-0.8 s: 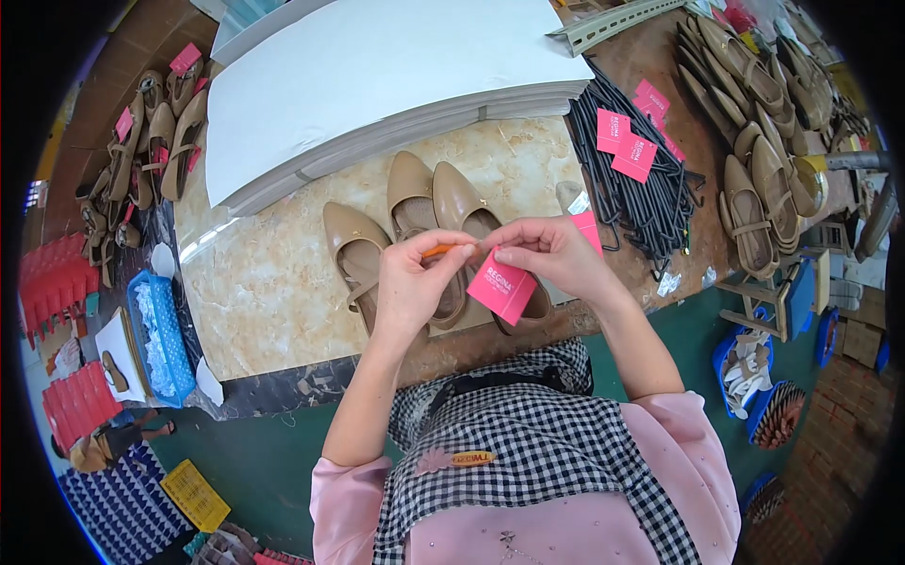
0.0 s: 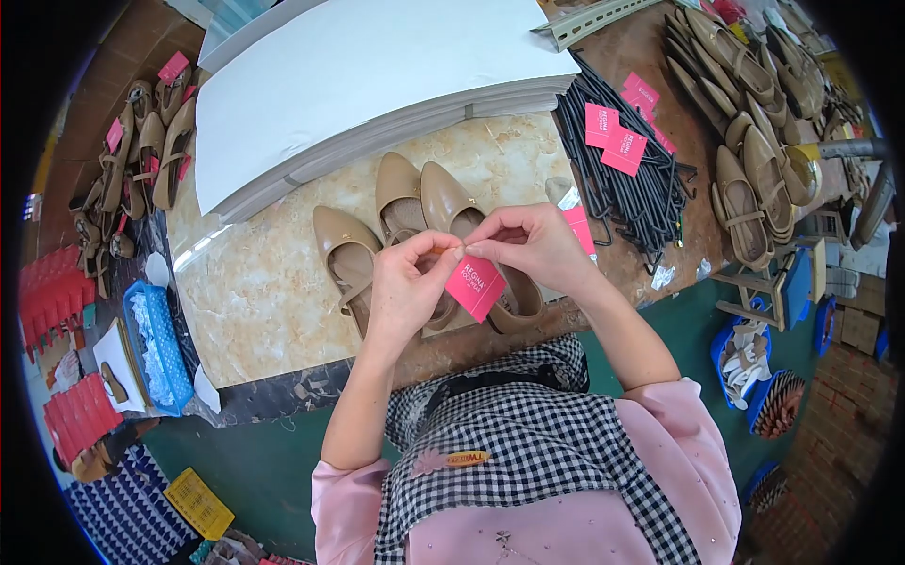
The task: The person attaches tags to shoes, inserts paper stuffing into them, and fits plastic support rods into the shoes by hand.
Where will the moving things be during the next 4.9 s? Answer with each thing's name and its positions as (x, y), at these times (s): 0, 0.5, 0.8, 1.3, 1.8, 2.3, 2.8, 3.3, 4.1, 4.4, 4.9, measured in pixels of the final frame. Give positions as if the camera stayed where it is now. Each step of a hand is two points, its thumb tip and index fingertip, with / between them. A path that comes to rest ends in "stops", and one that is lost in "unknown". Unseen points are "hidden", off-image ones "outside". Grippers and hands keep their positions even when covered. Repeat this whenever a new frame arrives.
pink paper tag: (477, 285) (471, 253) (505, 185) (479, 160) stops
pink paper tag: (575, 230) (575, 230) (575, 230) (572, 232) (568, 234) (575, 235) (559, 241) (496, 260) (454, 313) (465, 284) (475, 270)
beige pointed flat shoe: (472, 233) (474, 241) (487, 247) (509, 209) stops
small orange tool: (423, 249) (421, 247) (467, 201) (605, 229) (576, 189) (587, 180) (527, 239) (477, 251) (382, 277) (353, 241) (352, 250)
left hand: (458, 250)/(460, 249) (423, 239)/(430, 240) (442, 188)/(454, 193) (588, 257)/(606, 240) (555, 237)/(578, 211) (565, 231)/(584, 208) (566, 242)/(568, 225) (497, 260)/(497, 229) (438, 293)/(431, 279) (391, 252)/(382, 246) (392, 261)/(386, 252)
right hand: (475, 249)/(471, 247) (510, 265)/(511, 257) (664, 221)/(651, 210) (664, 237)/(659, 233) (638, 251)/(633, 247) (639, 255)/(634, 252) (601, 247)/(606, 243) (543, 255)/(552, 253) (454, 294)/(439, 275) (403, 215)/(397, 214) (404, 225)/(392, 220)

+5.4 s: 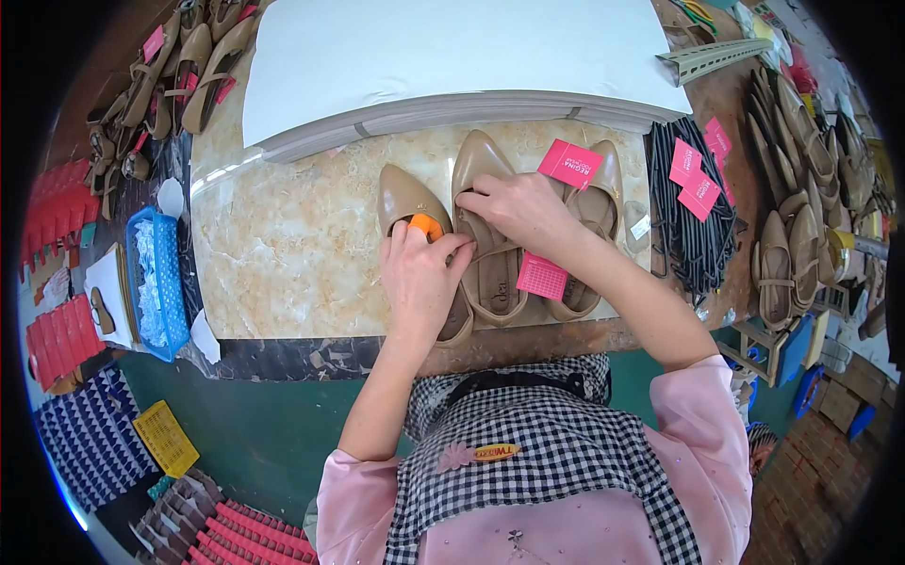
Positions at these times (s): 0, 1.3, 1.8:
pink paper tag: (543, 274) (545, 272) (566, 246)
left hand: (466, 247)/(462, 238) (467, 240)/(458, 227) (457, 228)/(450, 232)
right hand: (486, 212)/(470, 201) (484, 216)/(476, 210) (509, 217)/(498, 220)

